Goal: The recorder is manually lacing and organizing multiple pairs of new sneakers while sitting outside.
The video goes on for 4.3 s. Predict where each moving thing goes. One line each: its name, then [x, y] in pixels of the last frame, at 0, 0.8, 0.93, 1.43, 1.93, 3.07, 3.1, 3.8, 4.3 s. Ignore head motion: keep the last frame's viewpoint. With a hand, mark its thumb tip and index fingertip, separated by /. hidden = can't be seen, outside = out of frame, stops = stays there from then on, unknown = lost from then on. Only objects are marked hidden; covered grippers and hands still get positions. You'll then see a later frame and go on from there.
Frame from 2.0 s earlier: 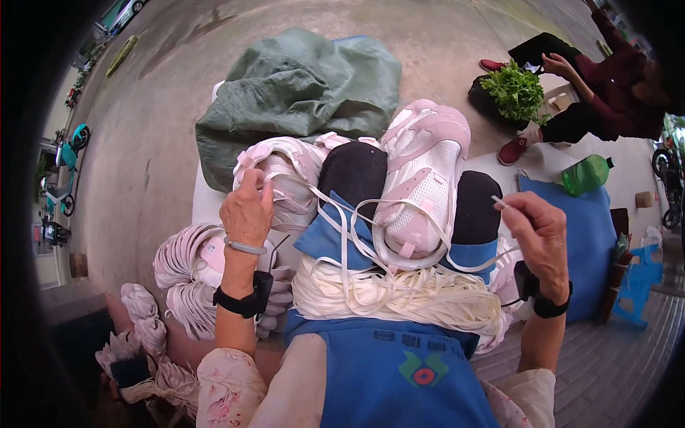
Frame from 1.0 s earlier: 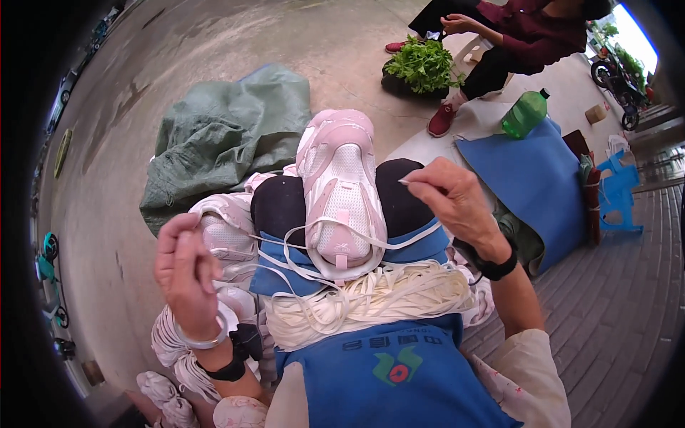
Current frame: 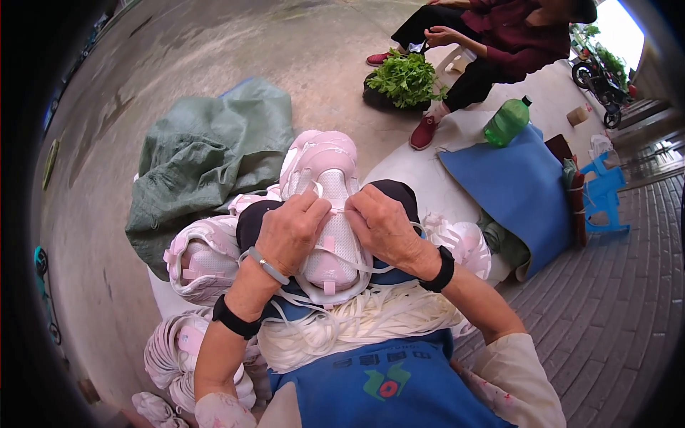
white shoelace: [340, 255] [342, 261] [342, 266] [341, 251] [341, 255] [299, 244] [298, 246] [312, 224] [323, 230]
left hand: [326, 215]/[323, 211] [327, 213]/[323, 210] [323, 218]/[319, 215] [332, 208]/[327, 204] [324, 214]/[320, 207] [284, 215]/[280, 216] [283, 212]/[280, 215] [284, 225]/[289, 205] [297, 225]/[301, 216]
right hand: [349, 215]/[353, 209] [346, 217]/[351, 212] [341, 223]/[346, 219] [350, 215]/[353, 210] [350, 214]/[351, 208] [317, 222]/[320, 215] [316, 222]/[318, 214] [327, 223]/[326, 233] [324, 224]/[318, 231]

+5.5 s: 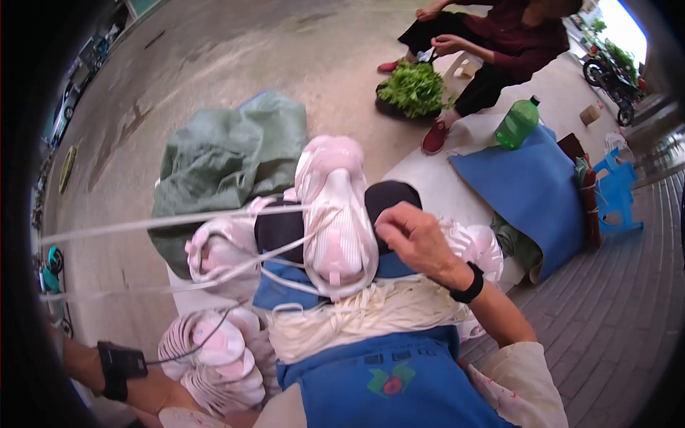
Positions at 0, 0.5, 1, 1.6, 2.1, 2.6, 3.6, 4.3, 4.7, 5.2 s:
white shoelace: [305, 212] [294, 223] [277, 253] [320, 236] [325, 217] [331, 214] [331, 214] [326, 215] [334, 213] [336, 216]
right hand: [385, 228]/[384, 226] [372, 221]/[371, 213] [339, 240]/[337, 217] [635, 199]/[634, 186] [350, 212]/[348, 203] [375, 218]/[374, 213] [377, 215]/[372, 201] [349, 215]/[351, 214] [361, 219]/[364, 221] [358, 217]/[362, 220]

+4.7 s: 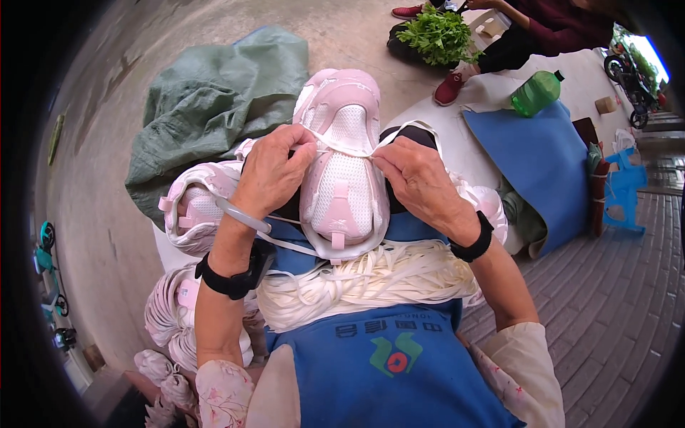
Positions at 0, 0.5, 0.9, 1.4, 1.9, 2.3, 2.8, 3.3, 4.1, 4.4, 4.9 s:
pink and white sneaker upper: [342, 164] [343, 166] [344, 163] [344, 166] [348, 164] [356, 151] [345, 157] [348, 156] [351, 157] stops
white shoelace: [345, 151] [347, 154] [349, 148] [353, 152] [355, 149] [365, 148] [349, 151] [357, 146] stops
left hand: [312, 144]/[305, 145] [324, 146]/[318, 140] [327, 147]/[321, 140] [347, 168]/[327, 145] [363, 164]/[337, 138] [358, 161]/[335, 143] [352, 169]/[329, 152] [361, 160]/[334, 138] stops
right hand: [380, 162]/[382, 164] [374, 159]/[378, 162] [372, 158]/[378, 159] [374, 184]/[380, 169] [385, 167]/[383, 156] [389, 166]/[382, 157] [375, 172]/[373, 163] [388, 157]/[386, 159] [379, 148]/[382, 155] [378, 148]/[386, 153] [377, 178]/[394, 164]

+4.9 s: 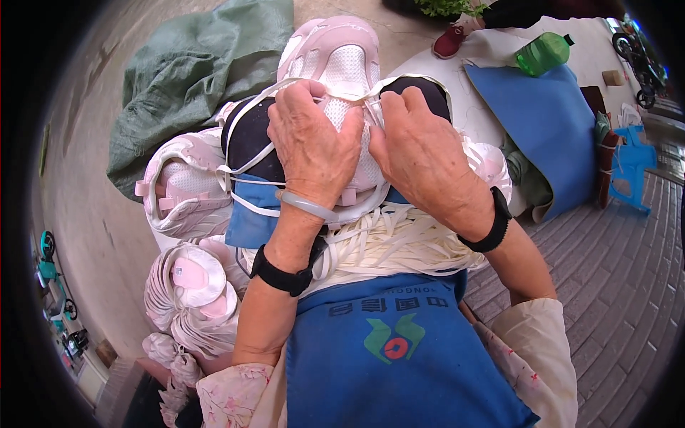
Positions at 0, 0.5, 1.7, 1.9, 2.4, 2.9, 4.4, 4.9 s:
pink and white sneaker upper: [339, 116] [340, 110] [328, 107] [327, 108] [327, 108] [321, 118] [344, 119] [342, 120]
white shoelace: [347, 97] [346, 98] [325, 106] [324, 110] [316, 89] [337, 210] [346, 150] [364, 178]
left hand: [353, 111]/[317, 90] [351, 112]/[316, 88] [317, 124]/[311, 91] [311, 119]/[313, 94] [314, 116]/[309, 102] [352, 128]/[387, 155] [328, 96]/[319, 95] [315, 89]/[315, 102]
right hand: [372, 133]/[392, 117] [380, 127]/[377, 106] [336, 119]/[344, 103] [334, 121]/[342, 106] [331, 115]/[345, 109] [393, 382]/[399, 370] [377, 205]/[358, 193] [380, 299]/[362, 297]

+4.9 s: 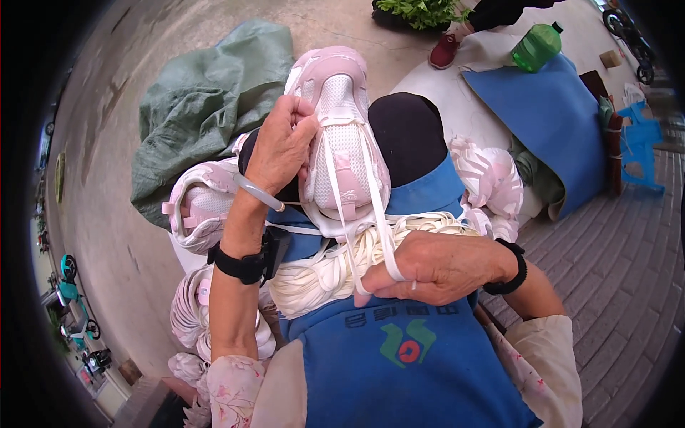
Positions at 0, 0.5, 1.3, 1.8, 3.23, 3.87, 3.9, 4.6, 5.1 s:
white shoelace: [359, 187] [333, 179] [338, 161] [306, 132] [305, 256] [319, 186] [315, 185] [331, 179] [339, 154]
left hand: [313, 115]/[315, 126] [339, 166]/[358, 179] [310, 173]/[332, 188] [220, 142]/[244, 163] outside/[287, 414] [315, 168]/[337, 171] [309, 166]/[330, 168] [335, 197]/[335, 214] [284, 235]/[295, 263]
right hand: [380, 296]/[364, 296] [357, 278]/[355, 268] [366, 126]/[367, 119] [387, 130]/[384, 124] [350, 194]/[340, 210] [329, 248]/[333, 245] [322, 245]/[330, 242] [349, 200]/[342, 202] [373, 153]/[359, 166]

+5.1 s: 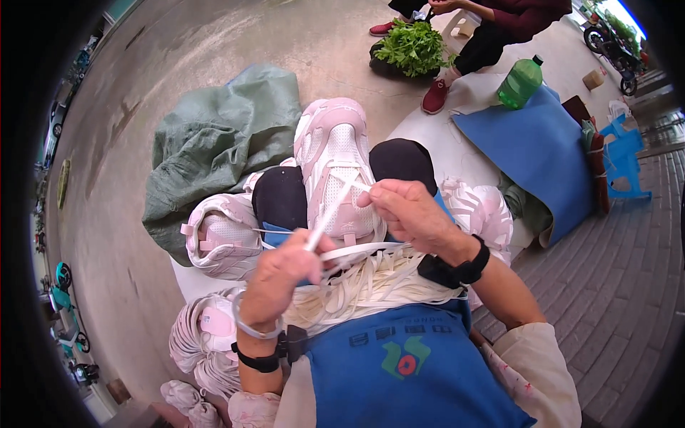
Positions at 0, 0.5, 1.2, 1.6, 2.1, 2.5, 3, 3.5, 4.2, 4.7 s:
white shoelace: [345, 190] [343, 175] [344, 175] [350, 176] [347, 172] stops
left hand: [298, 256]/[305, 282] [98, 295]/[98, 292] [305, 183]/[302, 179] [295, 175]/[294, 175] [276, 196]/[278, 179] [307, 189]/[311, 185] [308, 181]/[312, 175] [313, 177]/[309, 171] [317, 176]/[313, 173] [324, 187]/[315, 168]
right hand: [372, 191]/[360, 202] [444, 165]/[446, 176] [393, 182]/[387, 168] [412, 181]/[408, 170] [408, 236]/[413, 231] [407, 197]/[403, 182] [408, 176]/[398, 161] [413, 235]/[407, 228] [398, 205]/[394, 199] [381, 176]/[378, 171]

